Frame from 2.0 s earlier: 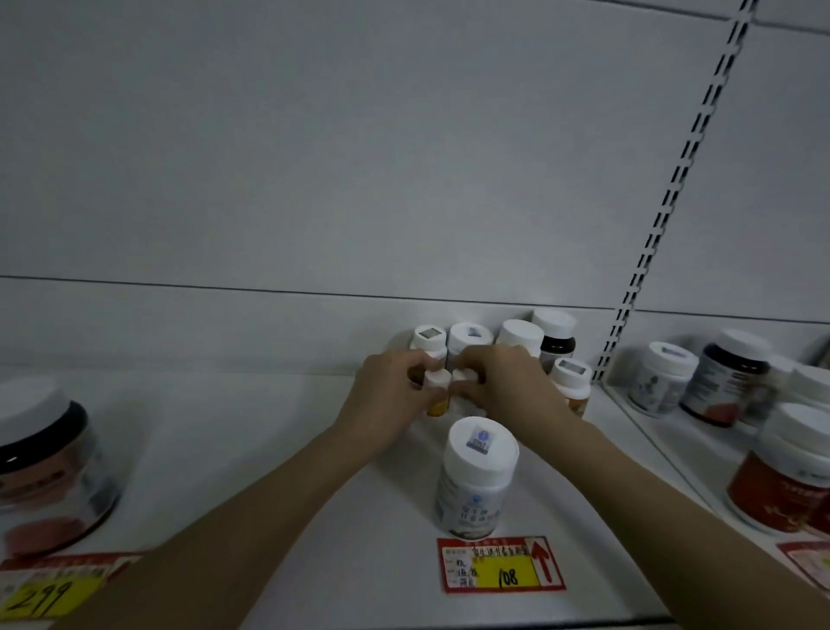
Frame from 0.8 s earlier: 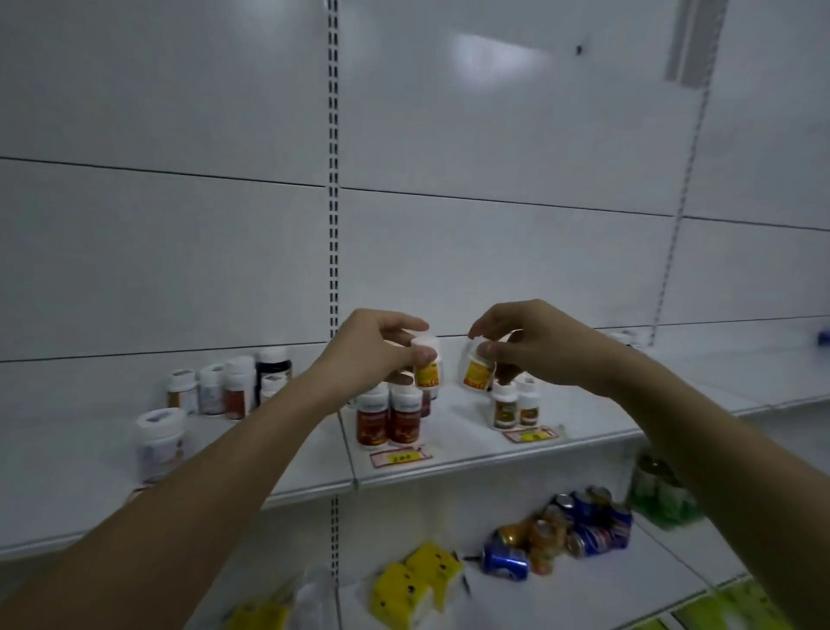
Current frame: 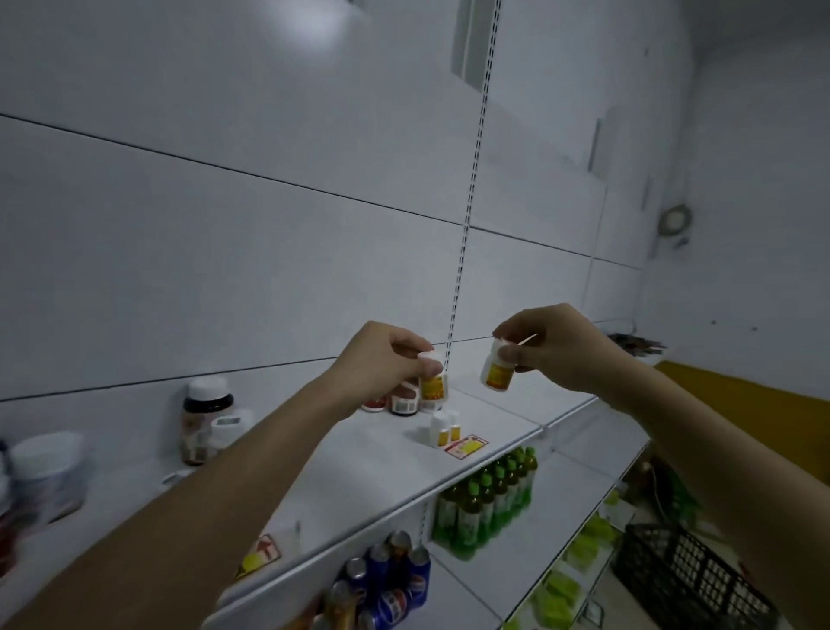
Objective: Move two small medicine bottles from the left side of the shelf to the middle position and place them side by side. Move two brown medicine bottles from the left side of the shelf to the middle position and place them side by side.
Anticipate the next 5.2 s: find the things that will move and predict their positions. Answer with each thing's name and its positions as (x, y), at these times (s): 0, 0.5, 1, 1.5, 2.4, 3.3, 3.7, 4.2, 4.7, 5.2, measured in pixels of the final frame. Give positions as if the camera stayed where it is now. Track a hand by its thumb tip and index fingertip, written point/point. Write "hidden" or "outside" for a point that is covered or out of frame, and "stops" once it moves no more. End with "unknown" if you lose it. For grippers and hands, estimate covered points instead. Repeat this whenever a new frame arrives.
small white bottle with yellow label: (432, 379) (451, 376) (419, 383) (420, 410) (426, 413) hidden hidden hidden hidden hidden
small white bottle with yellow label: (499, 365) (486, 371) (468, 413) (462, 422) stops
left hand: (436, 368)/(432, 353) (466, 364)/(461, 353) (425, 379)/(412, 367) (427, 409)/(415, 399) (421, 406)/(416, 407) (54, 587)/(8, 620) unknown
right hand: (503, 351)/(494, 337) (489, 360)/(480, 351) (470, 409)/(459, 399) (466, 399)/(455, 397) (461, 414)/(446, 407) (183, 509)/(206, 524) unknown

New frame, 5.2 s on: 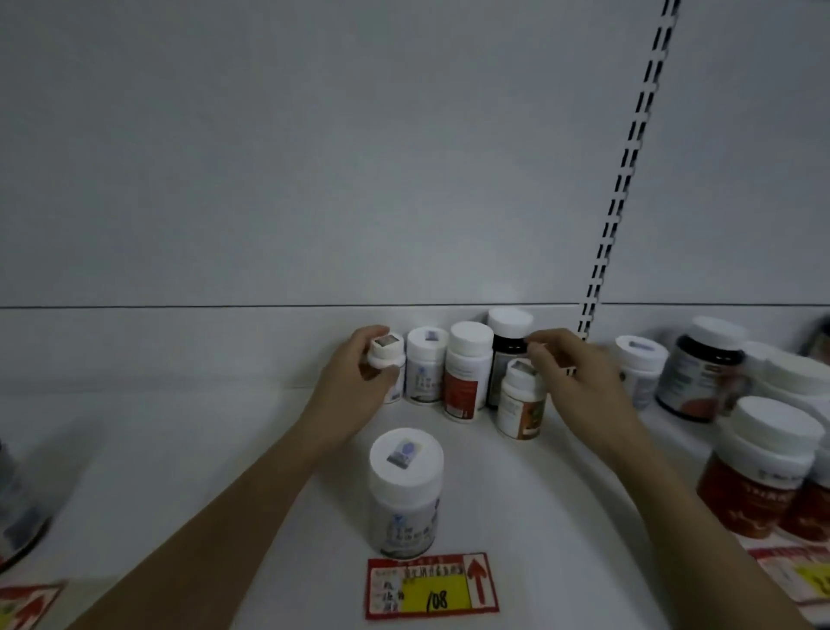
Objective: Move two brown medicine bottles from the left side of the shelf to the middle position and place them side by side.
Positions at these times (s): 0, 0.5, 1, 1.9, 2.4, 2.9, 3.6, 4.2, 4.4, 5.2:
white bottle with orange and green label: (386, 364) (391, 383) (404, 391) (418, 388) outside hidden outside outside outside outside
white bottle with orange and green label: (521, 399) (520, 404) (524, 404) (525, 406) outside outside outside outside stops
left hand: (390, 365)/(390, 334) (393, 361)/(384, 353) (411, 382)/(412, 360) (426, 379)/(430, 355) outside outside outside outside outside outside
right hand: (535, 344)/(522, 341) (520, 370)/(518, 361) (512, 382)/(527, 363) (519, 390)/(521, 372) outside unknown

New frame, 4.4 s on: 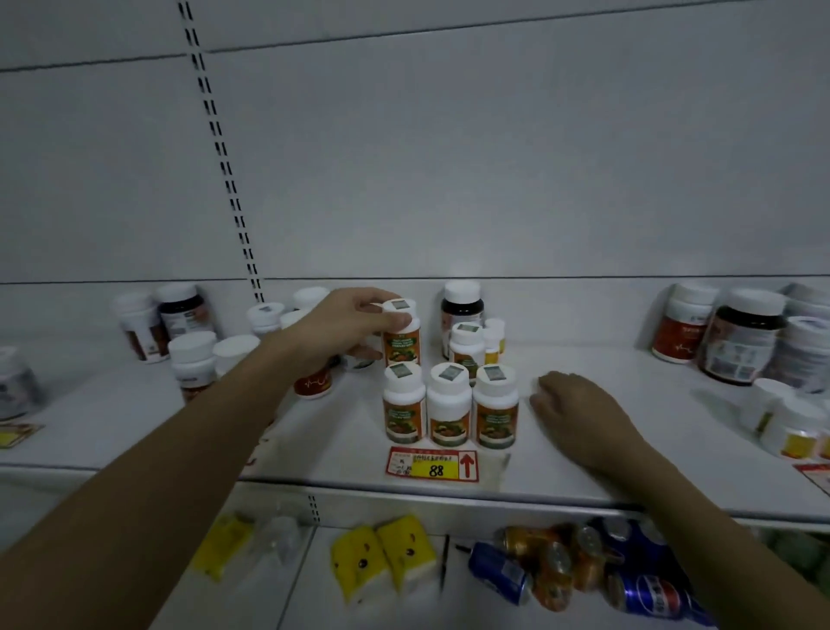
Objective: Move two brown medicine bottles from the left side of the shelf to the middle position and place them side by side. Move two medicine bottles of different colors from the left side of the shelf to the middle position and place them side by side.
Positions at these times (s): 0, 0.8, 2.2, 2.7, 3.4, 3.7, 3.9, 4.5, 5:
white bottle with orange and green label: (401, 334) (409, 352) (403, 368) stops
white bottle with white and blue label: (127, 321) (127, 321) (127, 321) (127, 321) (127, 321) (127, 324) (137, 325) (85, 278) outside
white bottle with red label: (144, 327) (144, 327) (144, 327) (144, 327) (144, 327) (140, 332) (145, 330) (91, 297) outside
left hand: (406, 317)/(407, 302) (409, 352)/(416, 347) (24, 246)/(47, 245) outside (26, 303)/(46, 296) (107, 317)/(124, 293) (127, 318)/(138, 301) (66, 270)/(79, 253) outside
right hand: (537, 389)/(536, 387) (529, 391)/(530, 372) (257, 200)/(271, 233) (13, 210)/(49, 234) (96, 282)/(123, 280) (102, 308)/(138, 287) (117, 309)/(145, 290) (64, 270)/(96, 250) outside

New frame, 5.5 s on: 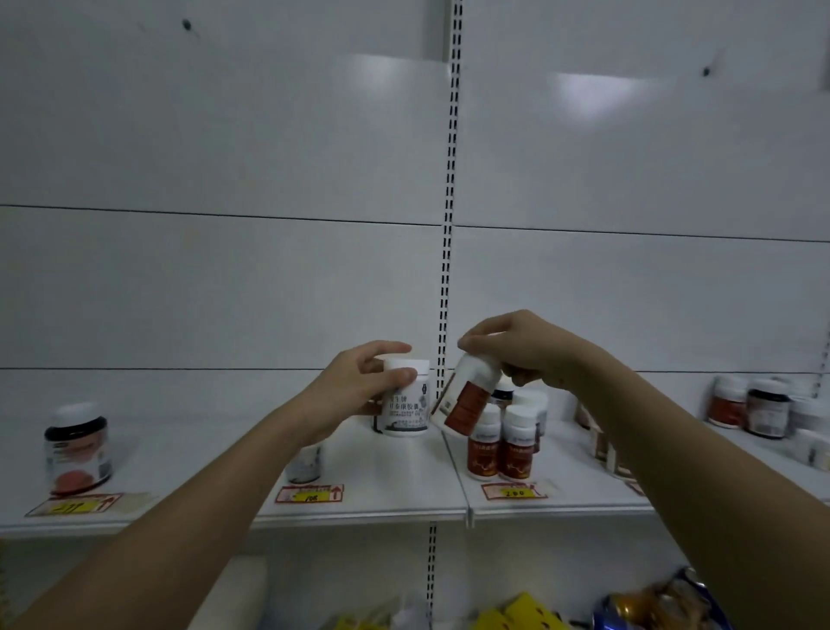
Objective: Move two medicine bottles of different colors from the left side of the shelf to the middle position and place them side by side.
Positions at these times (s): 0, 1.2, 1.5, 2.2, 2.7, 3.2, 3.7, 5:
white bottle with white and blue label: (405, 396) (486, 401) (457, 366) (423, 367) (436, 351) (445, 398) (394, 423) (339, 448)
white bottle with red label: (467, 394) (585, 396) (555, 357) (471, 404) (472, 419) stops
left hand: (410, 371)/(413, 350) (492, 378)/(496, 368) (460, 348)/(466, 336) (426, 351)/(432, 342) (436, 336)/(442, 323) (462, 420)/(430, 360) (334, 410)/(323, 381) (265, 473)/(265, 458)
right hand: (462, 341)/(461, 349) (594, 368)/(578, 363) (550, 323)/(560, 331) (458, 389)/(471, 387) (446, 355)/(446, 345) (457, 408)/(441, 396) (396, 409)/(399, 387) (367, 429)/(362, 425)

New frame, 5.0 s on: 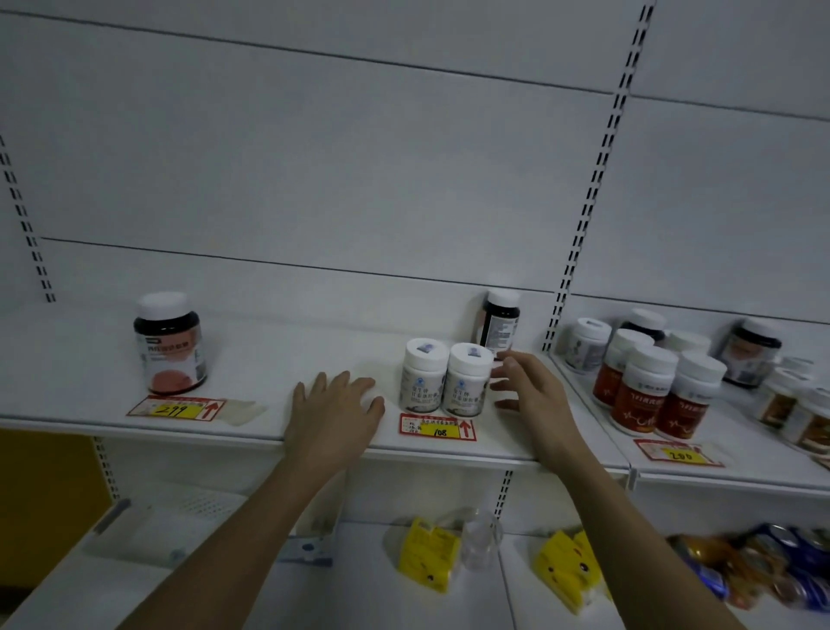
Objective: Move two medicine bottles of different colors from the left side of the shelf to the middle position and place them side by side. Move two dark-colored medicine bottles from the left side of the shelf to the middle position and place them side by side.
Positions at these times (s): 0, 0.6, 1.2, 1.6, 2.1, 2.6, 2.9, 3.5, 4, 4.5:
dark bottle with pink label and white cap: (497, 321) (497, 321) (502, 323) (489, 290) (429, 277) (283, 315) (265, 308) (231, 344) (222, 350) (225, 347)
left hand: (379, 395)/(372, 376) (482, 293)/(470, 279) (491, 319)/(489, 315) (508, 307)/(495, 267) (446, 313)/(420, 238) (298, 383)/(263, 269) (281, 352)/(243, 279) (134, 362)/(143, 351) (137, 368)/(152, 353) (91, 322)/(97, 312)
right hand: (509, 361)/(496, 355) (522, 262)/(525, 265) (502, 294)/(521, 286) (530, 249)/(504, 238) (466, 229)/(423, 196) (300, 244)/(267, 210) (240, 236)/(263, 222) (214, 306)/(224, 286) (205, 322)/(218, 297) (192, 294)/(239, 259)

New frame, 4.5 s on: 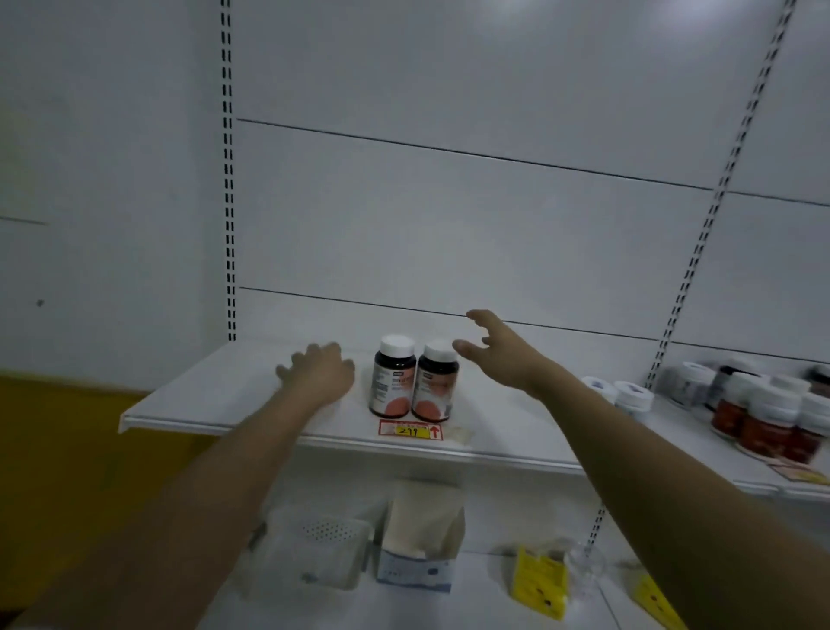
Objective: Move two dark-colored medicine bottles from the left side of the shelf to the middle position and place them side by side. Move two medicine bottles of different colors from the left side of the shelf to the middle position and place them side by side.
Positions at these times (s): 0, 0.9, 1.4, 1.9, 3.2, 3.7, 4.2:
white bottle with white and blue label: (691, 384) (691, 384) (691, 384) (691, 374) outside (779, 327) (747, 336)
white bottle with red label: hidden (800, 389) (800, 389) (788, 390) outside outside (783, 385)
left hand: (347, 360)/(333, 351) outside/(808, 347) (703, 359)/(713, 347) (712, 381)/(710, 368) outside (810, 309)/(795, 296) (771, 320)/(760, 307)
right hand: (453, 340)/(466, 313) outside (814, 358)/(799, 351) (793, 396)/(758, 378) outside outside/(817, 314) (780, 382)/(760, 374)

